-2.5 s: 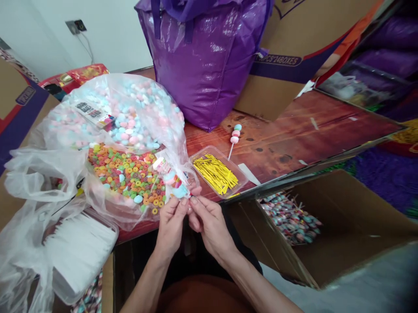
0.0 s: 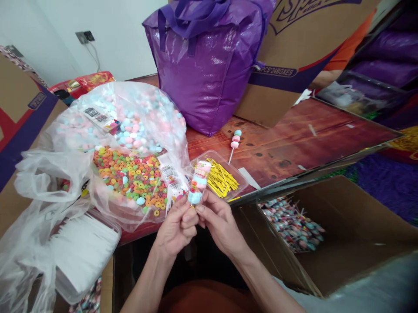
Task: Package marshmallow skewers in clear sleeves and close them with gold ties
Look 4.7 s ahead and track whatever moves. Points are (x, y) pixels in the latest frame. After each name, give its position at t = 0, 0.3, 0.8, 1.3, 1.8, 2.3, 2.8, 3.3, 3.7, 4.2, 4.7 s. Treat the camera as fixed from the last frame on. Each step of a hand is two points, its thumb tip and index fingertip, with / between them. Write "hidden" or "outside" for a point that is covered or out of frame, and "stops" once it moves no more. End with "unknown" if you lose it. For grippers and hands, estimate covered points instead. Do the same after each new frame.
wrapped marshmallow skewer: (199, 183) (204, 182) (194, 178) (203, 178) (191, 201) (205, 186) hidden hidden hidden hidden hidden
gold twist tie: (193, 206) (194, 204) (196, 202) (204, 209) (202, 208) (216, 225) hidden hidden hidden hidden hidden
clear printed sleeve: hidden hidden hidden hidden hidden hidden (182, 192) (188, 202) (193, 199) (204, 192) (186, 185)
left hand: (193, 202)/(187, 207) (196, 198)/(194, 200) (195, 197)/(190, 201) (201, 200)/(197, 199) (170, 198)/(185, 220) (213, 210)/(217, 216) (178, 186)/(179, 184) (185, 192)/(183, 196) (188, 193)/(188, 193) (189, 182)/(185, 183) (175, 173)/(172, 181)
right hand: (196, 205)/(199, 208) (201, 202)/(204, 209) (204, 200)/(196, 203) (206, 206)/(196, 206) (198, 207)/(193, 212) (223, 222)/(213, 225) unknown

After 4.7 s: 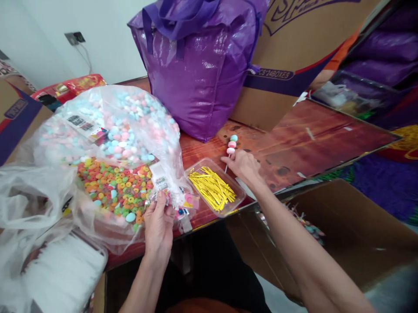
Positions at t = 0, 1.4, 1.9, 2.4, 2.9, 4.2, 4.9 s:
marshmallow skewer with blue top: (231, 146) (203, 218) (188, 215) (175, 210) (168, 205) (163, 203) (168, 200)
clear printed sleeve: (178, 202) (174, 205) (180, 210) (176, 209) (168, 204) (165, 201) (170, 198)
left hand: (165, 189)/(163, 196) (164, 199)/(165, 195) (173, 201)/(176, 198) (173, 202)/(178, 202) (186, 216)/(188, 212) (171, 219)/(170, 221) (173, 216)/(172, 219)
right hand: (226, 157)/(231, 159) (237, 226)/(233, 233) (212, 228)/(211, 235) (204, 237)/(209, 250) (192, 240)/(196, 250) (206, 177)/(203, 178) (202, 180)/(201, 180)

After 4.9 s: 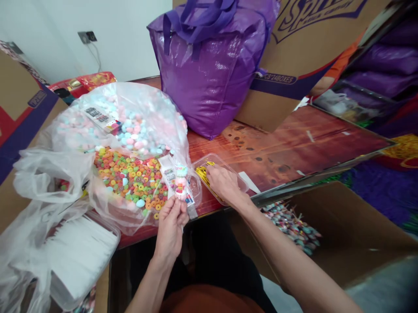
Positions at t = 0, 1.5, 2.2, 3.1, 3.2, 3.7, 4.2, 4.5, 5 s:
marshmallow skewer with blue top: (181, 184) (192, 180) (197, 184) (206, 183) (201, 190) (232, 199) (318, 224) hidden hidden
clear printed sleeve: (181, 184) (192, 180) (197, 184) (206, 183) (201, 190) (232, 199) (318, 224) hidden hidden
gold twist tie: hidden (192, 198) (194, 205) (206, 206) (213, 211) (256, 234) hidden hidden hidden
left hand: (184, 199)/(182, 204) (191, 194)/(188, 200) (192, 202)/(194, 205) (201, 199)/(205, 198) (197, 197)/(209, 199) (248, 226)/(246, 224) (252, 230)/(255, 230) (171, 182)/(160, 168) (173, 170)/(168, 155)
right hand: (208, 173)/(206, 174) (196, 197)/(195, 204) (198, 202)/(198, 209) (214, 207)/(208, 213) (220, 207)/(217, 217) (265, 232)/(250, 234) (308, 234)/(295, 234) (237, 200)/(235, 191) (178, 188)/(180, 169)

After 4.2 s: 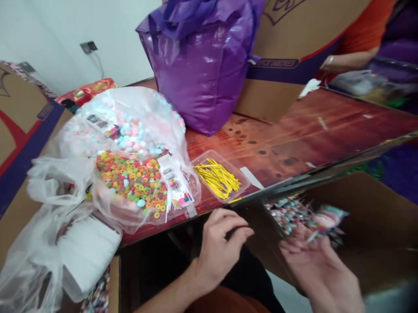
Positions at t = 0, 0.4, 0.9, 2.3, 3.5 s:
stack of clear printed sleeves: (175, 180) (175, 180) (171, 171) (156, 209) (214, 174)
left hand: (249, 228)/(252, 227) (169, 182)/(157, 169) (171, 170)/(165, 155) (144, 181)/(146, 172) (172, 195)/(171, 191)
right hand: (314, 231)/(301, 231) (233, 197)/(231, 188) (177, 187)/(178, 168) (155, 216)/(164, 187) (229, 166)/(229, 166)

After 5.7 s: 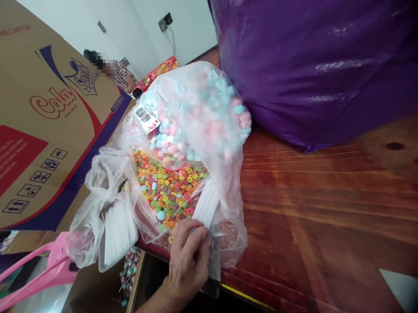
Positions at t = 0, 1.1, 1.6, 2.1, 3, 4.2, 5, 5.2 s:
white plastic stick: hidden hidden hidden hidden hidden (214, 225) (221, 254) (221, 259)
left hand: (202, 237)/(210, 232) (175, 128)/(184, 120) (186, 125)/(189, 119) (193, 132)/(196, 138) (167, 178)/(177, 179) (204, 212)/(214, 209) (206, 221)/(218, 223) (211, 228)/(222, 223)

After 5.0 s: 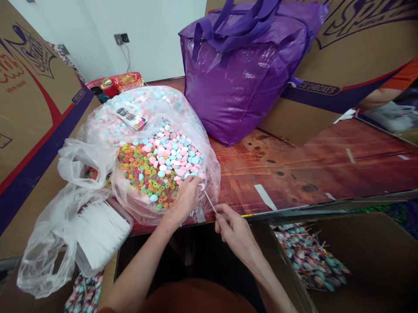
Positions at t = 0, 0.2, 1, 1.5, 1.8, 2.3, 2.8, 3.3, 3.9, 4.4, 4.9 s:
white plastic stick: (210, 202) (211, 204) (195, 211) (186, 218) (180, 219) (182, 215) (181, 215) (180, 208) (179, 210) (192, 203) (193, 203)
pink marshmallow: (202, 186) (202, 189) (184, 197) (178, 208) (180, 211) (184, 218) (184, 218) (184, 213) (183, 215) (195, 207) (196, 208)
blue marshmallow: hidden hidden hidden hidden (178, 215) (182, 214) (182, 215) (181, 209) (181, 212) (193, 203) (194, 205)
orange candy ring: hidden hidden hidden hidden hidden hidden hidden (169, 196) (177, 208) (190, 199) (191, 200)
left hand: (199, 185)/(205, 186) (202, 190)/(207, 185) (187, 199)/(187, 191) (177, 211)/(180, 202) (175, 220)/(180, 211) (162, 198)/(167, 194) (170, 204)/(175, 202) (173, 197)/(171, 193) (177, 206)/(179, 206) (176, 184)/(185, 182) (175, 185)/(181, 183)
right hand: (217, 214)/(211, 214) (219, 216)/(215, 219) (202, 219)/(195, 215) (192, 225)/(184, 224) (183, 224)/(176, 228) (189, 222)/(185, 227) (191, 222)/(187, 228) (188, 217)/(184, 222) (187, 218)/(182, 224) (197, 211)/(197, 223) (198, 213)/(197, 224)

